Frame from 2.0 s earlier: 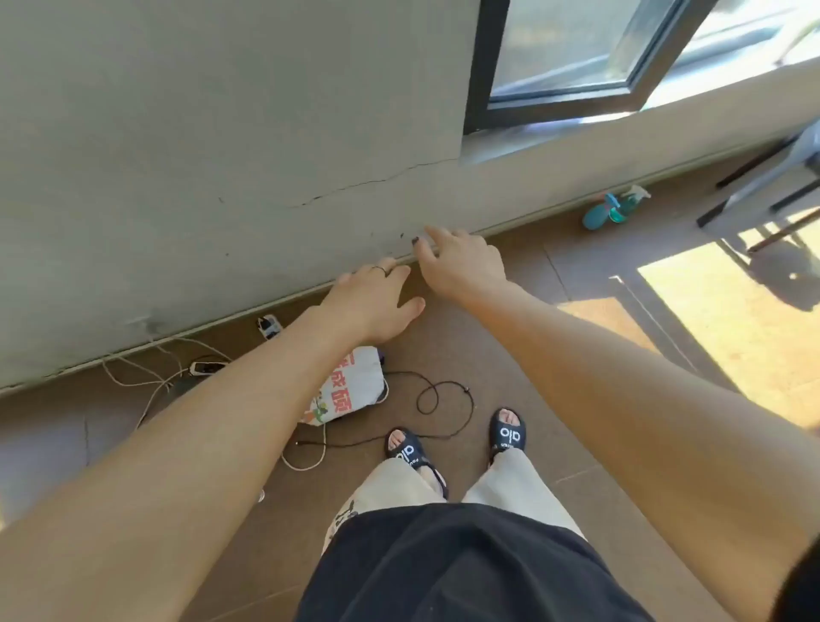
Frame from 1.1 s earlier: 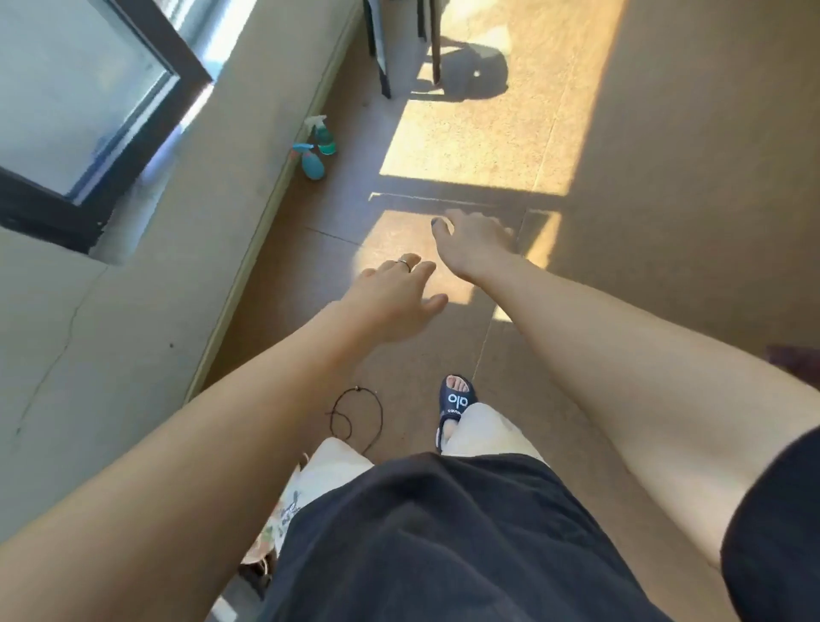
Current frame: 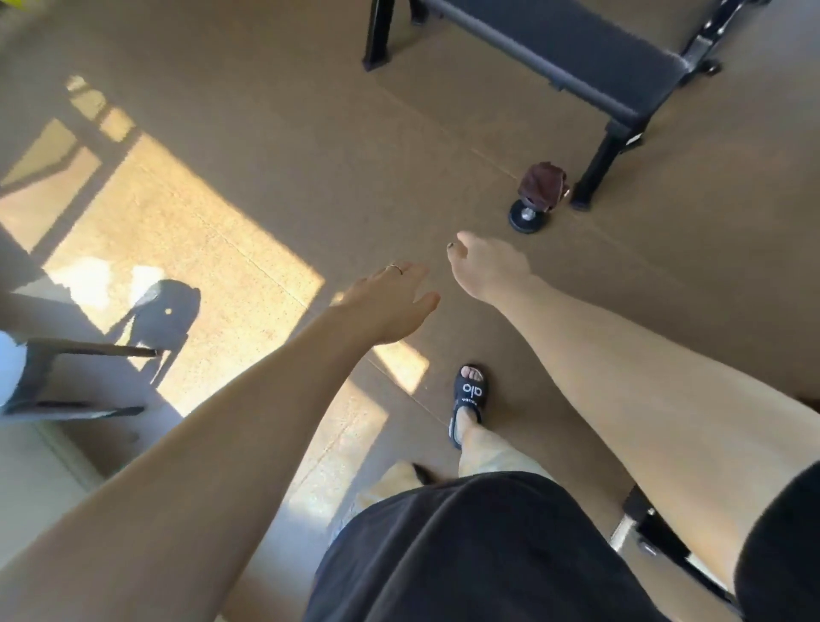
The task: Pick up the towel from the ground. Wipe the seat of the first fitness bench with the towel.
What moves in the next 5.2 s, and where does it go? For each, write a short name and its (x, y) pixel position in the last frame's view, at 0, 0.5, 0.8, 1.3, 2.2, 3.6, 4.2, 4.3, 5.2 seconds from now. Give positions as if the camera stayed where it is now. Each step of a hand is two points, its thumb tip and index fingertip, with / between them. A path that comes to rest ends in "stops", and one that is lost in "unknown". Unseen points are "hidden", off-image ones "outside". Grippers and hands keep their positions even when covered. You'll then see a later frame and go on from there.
brown towel: (542, 186) (542, 186) (542, 186) (542, 186) (541, 188) (619, 76) (633, 59) (636, 51) (641, 55)
left hand: (434, 292)/(425, 265) (496, 119)/(487, 111) (507, 74)/(505, 73) (572, 85)/(573, 83) (542, 174)/(540, 170) (604, 62)/(602, 64) stops
right hand: (455, 243)/(461, 235) (529, 107)/(536, 104) (545, 81)/(554, 88) (591, 107)/(600, 118) (550, 177)/(564, 201) (618, 75)/(629, 70) (625, 59)/(632, 48) (628, 50)/(634, 41) (629, 68)/(639, 60)

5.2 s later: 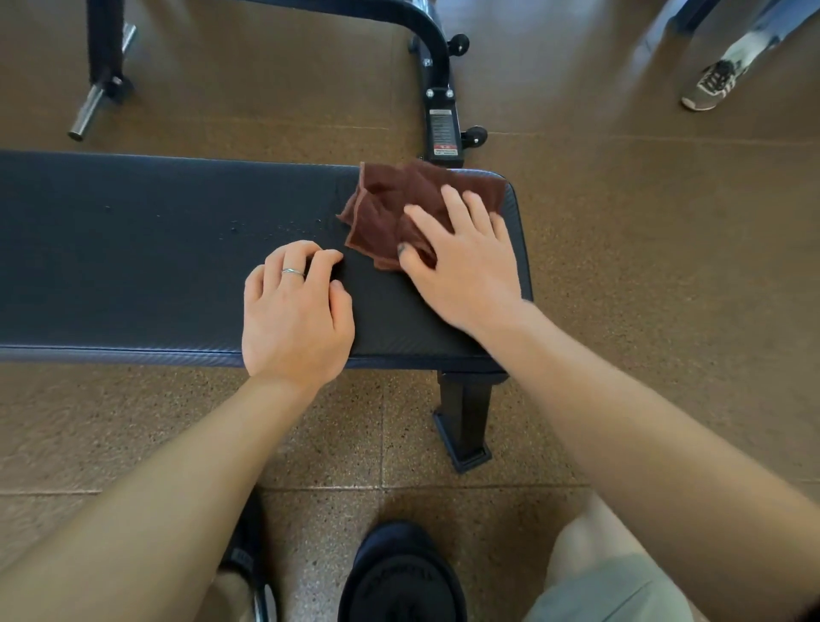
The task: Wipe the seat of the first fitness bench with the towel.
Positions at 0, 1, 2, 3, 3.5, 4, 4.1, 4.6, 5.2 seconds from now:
brown towel: (416, 213) (450, 282) (456, 246) (348, 266) (276, 245) (155, 228) (165, 207) (323, 172) (329, 163)
left hand: (328, 279)/(326, 262) (331, 277)/(326, 262) (332, 280)/(330, 261) (102, 267)/(109, 254) (100, 270)/(112, 254) (101, 267)/(110, 250) (101, 266)/(106, 249) (89, 272)/(107, 255) (86, 273)/(108, 258)
right hand: (407, 247)/(413, 213) (456, 310)/(470, 262) (442, 261)/(459, 222) (336, 286)/(373, 264) (275, 260)/(300, 232) (139, 246)/(159, 216) (148, 221)/(167, 193) (291, 184)/(318, 177) (313, 174)/(332, 165)

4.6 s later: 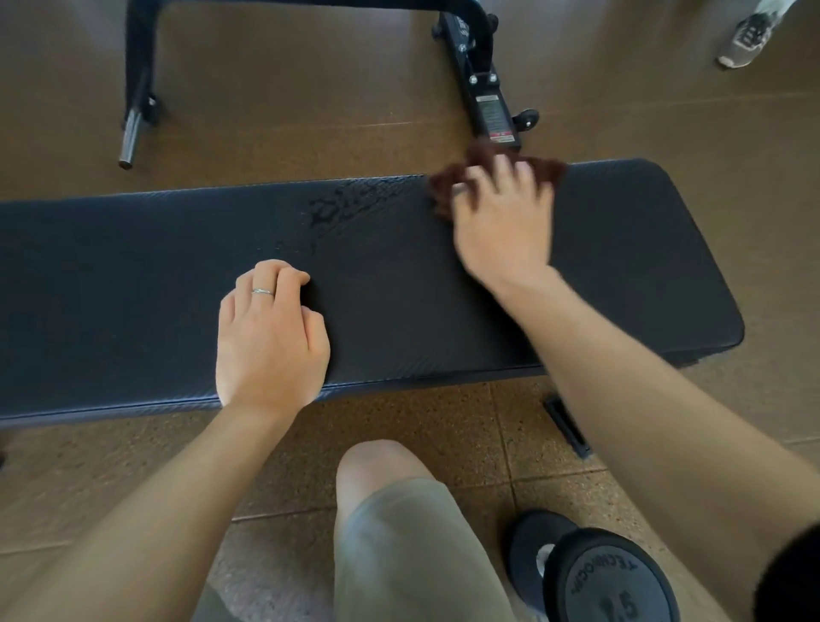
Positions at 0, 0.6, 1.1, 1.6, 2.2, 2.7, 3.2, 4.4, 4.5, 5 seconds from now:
brown towel: (493, 180) (494, 170) (406, 189) (262, 268) (272, 262) (286, 227) (352, 278) (332, 286) (385, 243) (343, 298)
left hand: (296, 310)/(294, 289) (293, 311)/(295, 292) (267, 314)/(271, 309) (144, 312)/(141, 313) (155, 314)/(161, 312) (156, 313)/(163, 313) (197, 314)/(205, 310) (219, 315)/(226, 306) stops
right hand: (457, 195)/(467, 184) (476, 182)/(481, 170) (416, 212)/(419, 186) (233, 315)/(257, 280) (224, 269)/(246, 237) (247, 225)/(258, 201) (336, 291)/(335, 267) (311, 288)/(324, 260) (357, 236)/(372, 216) (329, 305)/(344, 279)

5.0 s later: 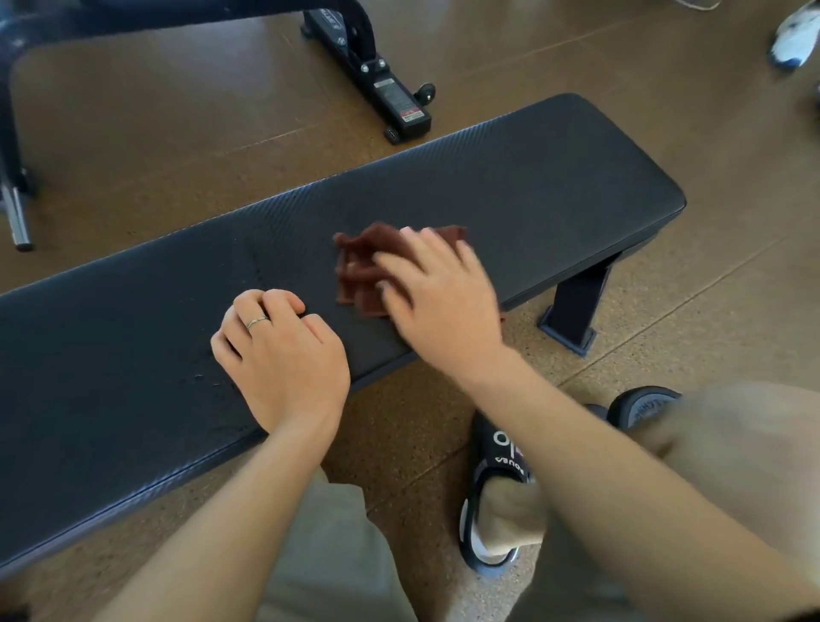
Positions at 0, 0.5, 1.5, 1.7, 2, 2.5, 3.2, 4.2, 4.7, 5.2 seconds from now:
brown towel: (401, 269) (376, 294) (423, 275) (394, 287) (445, 241) (478, 209) (308, 220) (301, 239) (404, 255) (501, 234)
left hand: (295, 326)/(297, 317) (293, 324)/(298, 318) (296, 324)/(302, 318) (283, 322)/(288, 321) (281, 332)/(285, 330) (281, 331)/(285, 326) (278, 317)/(281, 320) stops
right hand: (396, 278)/(391, 255) (356, 316)/(348, 289) (389, 283)/(391, 265) (396, 302)/(387, 274) (413, 245)/(416, 233) (448, 206)/(450, 195) (283, 242)/(272, 228) (270, 259)/(263, 249) (371, 267)/(370, 256) (473, 231)/(477, 225)

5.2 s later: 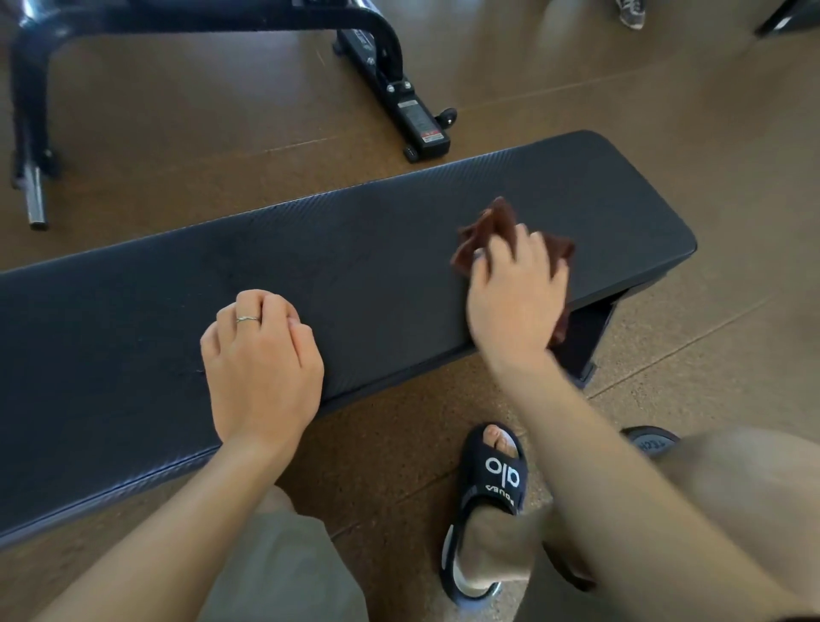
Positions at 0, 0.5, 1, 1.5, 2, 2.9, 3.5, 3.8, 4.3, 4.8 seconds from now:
brown towel: (512, 259) (489, 234) (310, 248) (421, 211) (324, 216) (341, 264) (333, 247) (349, 255) (285, 248) (428, 239)
left hand: (284, 321)/(284, 325) (281, 320)/(285, 325) (273, 313)/(281, 322) (272, 312)/(283, 323) (195, 327)/(203, 336) (200, 328)/(205, 335) (202, 328)/(206, 335) (201, 329)/(202, 335) (201, 327)/(208, 333) (196, 332)/(208, 339)
right hand: (485, 253)/(489, 248) (479, 240)/(476, 224) (291, 260)/(278, 245) (388, 220)/(391, 221) (322, 227)/(312, 209) (348, 244)/(341, 201) (361, 315)/(336, 284) (312, 269)/(312, 227) (223, 266)/(219, 232) (367, 252)/(378, 224)

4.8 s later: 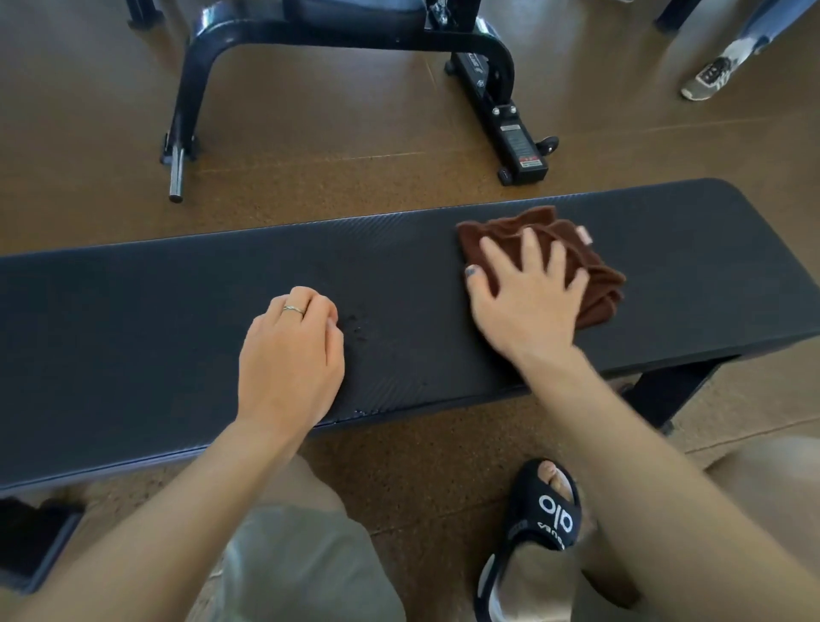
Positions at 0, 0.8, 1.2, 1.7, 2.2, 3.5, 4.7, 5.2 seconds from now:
brown towel: (538, 267) (420, 341) (483, 283) (369, 246) (402, 242) (310, 330) (268, 375) (259, 326)
left hand: (321, 318)/(324, 325) (304, 341)/(316, 329) (305, 338)/(318, 331) (293, 331)/(300, 337) (300, 332)/(306, 338) (178, 357)/(193, 339) (166, 362)/(190, 344) (98, 362)/(113, 328)
right hand: (477, 270)/(487, 245) (355, 383)/(355, 342) (431, 306)/(430, 277) (338, 267)/(327, 256) (355, 269)/(353, 247) (255, 358)/(267, 333) (221, 408)/(231, 384) (201, 340)/(222, 321)

